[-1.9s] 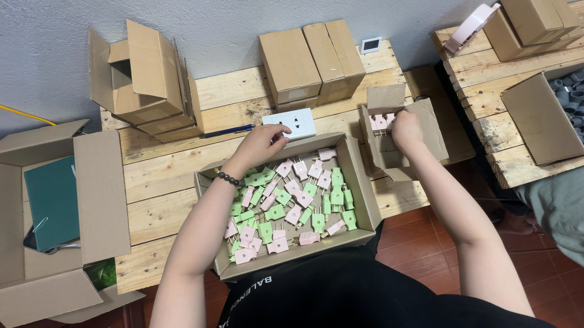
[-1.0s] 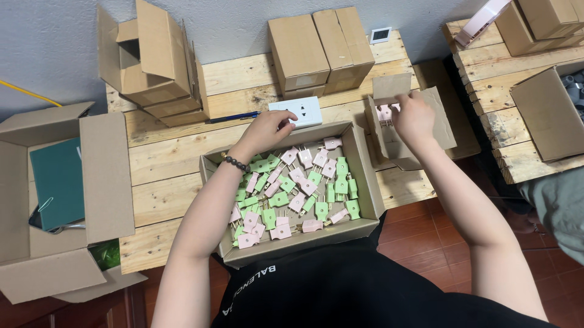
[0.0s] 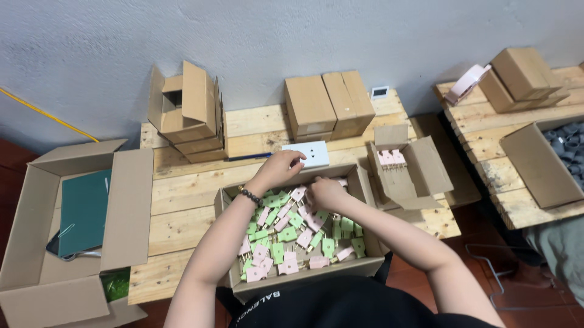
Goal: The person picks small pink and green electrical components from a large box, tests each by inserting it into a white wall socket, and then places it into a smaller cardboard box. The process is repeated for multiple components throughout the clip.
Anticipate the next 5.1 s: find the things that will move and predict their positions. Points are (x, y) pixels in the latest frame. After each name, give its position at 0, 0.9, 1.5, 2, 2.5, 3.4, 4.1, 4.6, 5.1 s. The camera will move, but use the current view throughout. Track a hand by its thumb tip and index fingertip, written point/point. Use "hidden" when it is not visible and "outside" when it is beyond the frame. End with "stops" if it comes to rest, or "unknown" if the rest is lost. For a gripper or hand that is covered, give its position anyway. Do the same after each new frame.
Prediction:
pink plug: hidden (334, 174) (331, 176) (329, 176) (316, 170) (326, 172) (313, 157) (295, 146) hidden
left hand: (301, 164)/(306, 159) (333, 186)/(330, 160) (329, 179)/(330, 159) (332, 187)/(327, 161) (324, 179)/(323, 162) (324, 180)/(324, 160) (317, 170)/(312, 147) (298, 151)/(292, 139) (298, 154)/(297, 148)
right hand: (311, 213)/(315, 198) (358, 163)/(318, 162) (351, 177)/(315, 169) (347, 166)/(310, 170) (341, 159)/(311, 156) (327, 188)/(336, 175) (326, 143)/(317, 149) (314, 160)/(324, 152) (315, 160)/(322, 154)

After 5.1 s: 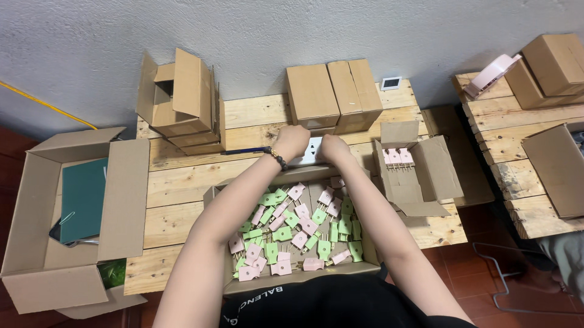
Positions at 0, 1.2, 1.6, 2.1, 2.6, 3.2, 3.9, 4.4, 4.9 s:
pink plug: hidden hidden hidden hidden (315, 132) hidden hidden (313, 135) (315, 165)
left hand: (301, 150)/(301, 144) (313, 145)/(317, 144) (319, 140)/(320, 140) (318, 148)/(316, 145) (312, 137)/(317, 128) (320, 136)/(323, 135) (316, 142)/(320, 139) (316, 144)/(316, 131) (313, 176)/(310, 149)
right hand: (319, 158)/(326, 152) (315, 161)/(320, 139) (316, 157)/(322, 143) (327, 151)/(324, 146) (326, 154)/(325, 140) (327, 153)/(326, 141) (331, 147)/(328, 141) (327, 155)/(325, 140) (326, 177)/(329, 144)

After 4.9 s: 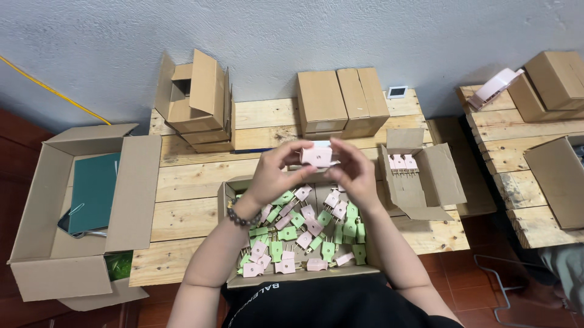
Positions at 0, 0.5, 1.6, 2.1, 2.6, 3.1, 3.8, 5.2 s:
pink plug: (317, 157) (322, 162) (396, 156) (393, 157) (386, 154) stops
pink plug: (332, 198) (332, 198) (332, 198) (332, 198) (332, 198) (324, 195) (304, 190) (319, 179)
left hand: (314, 169)/(313, 143) (322, 172)/(322, 153) (308, 154)/(312, 151) (311, 157)/(315, 155) (309, 155)/(313, 154) (313, 162)/(318, 160) (304, 171)/(308, 162) (322, 193)/(316, 169)
right hand: (327, 170)/(331, 140) (321, 173)/(330, 153) (390, 159)/(403, 163) (404, 169)/(397, 157) (339, 194)/(329, 186) (329, 198)/(325, 194) (308, 194)/(301, 176) (326, 195)/(332, 168)

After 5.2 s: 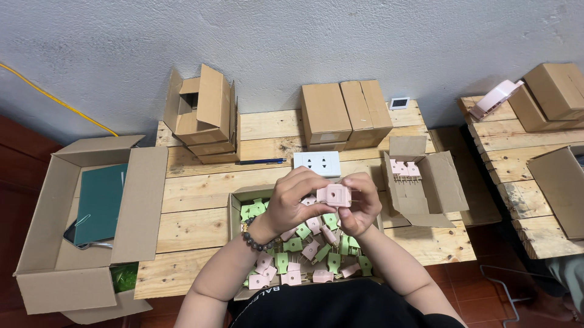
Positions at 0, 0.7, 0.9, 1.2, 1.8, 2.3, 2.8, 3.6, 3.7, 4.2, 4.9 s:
pink plug: (335, 195) (333, 195) (330, 192) (329, 194) (335, 190) (330, 190) (336, 191) (323, 188) (327, 189) stops
left hand: (338, 209)/(331, 185) (334, 212)/(330, 186) (332, 199)/(330, 179) (333, 205)/(330, 183) (330, 194)/(334, 181) (330, 202)/(324, 167) (330, 195)/(335, 177) (324, 198)/(309, 176) (326, 195)/(308, 182) (318, 187)/(315, 180) (331, 198)/(327, 177)
right hand: (340, 210)/(345, 182) (337, 211)/(347, 185) (332, 202)/(345, 183) (335, 204)/(343, 182) (336, 211)/(343, 180) (341, 200)/(341, 191) (332, 202)/(350, 186) (344, 199)/(330, 188) (348, 195)/(334, 193) (337, 187)/(341, 176) (338, 181)/(323, 173)

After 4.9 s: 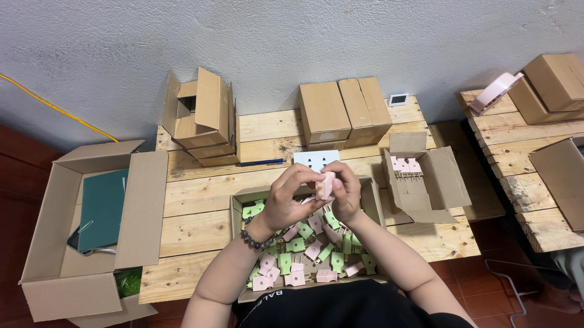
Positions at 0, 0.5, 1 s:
right hand: (336, 180)/(321, 172) (341, 186)/(339, 185) (341, 183)/(344, 174)

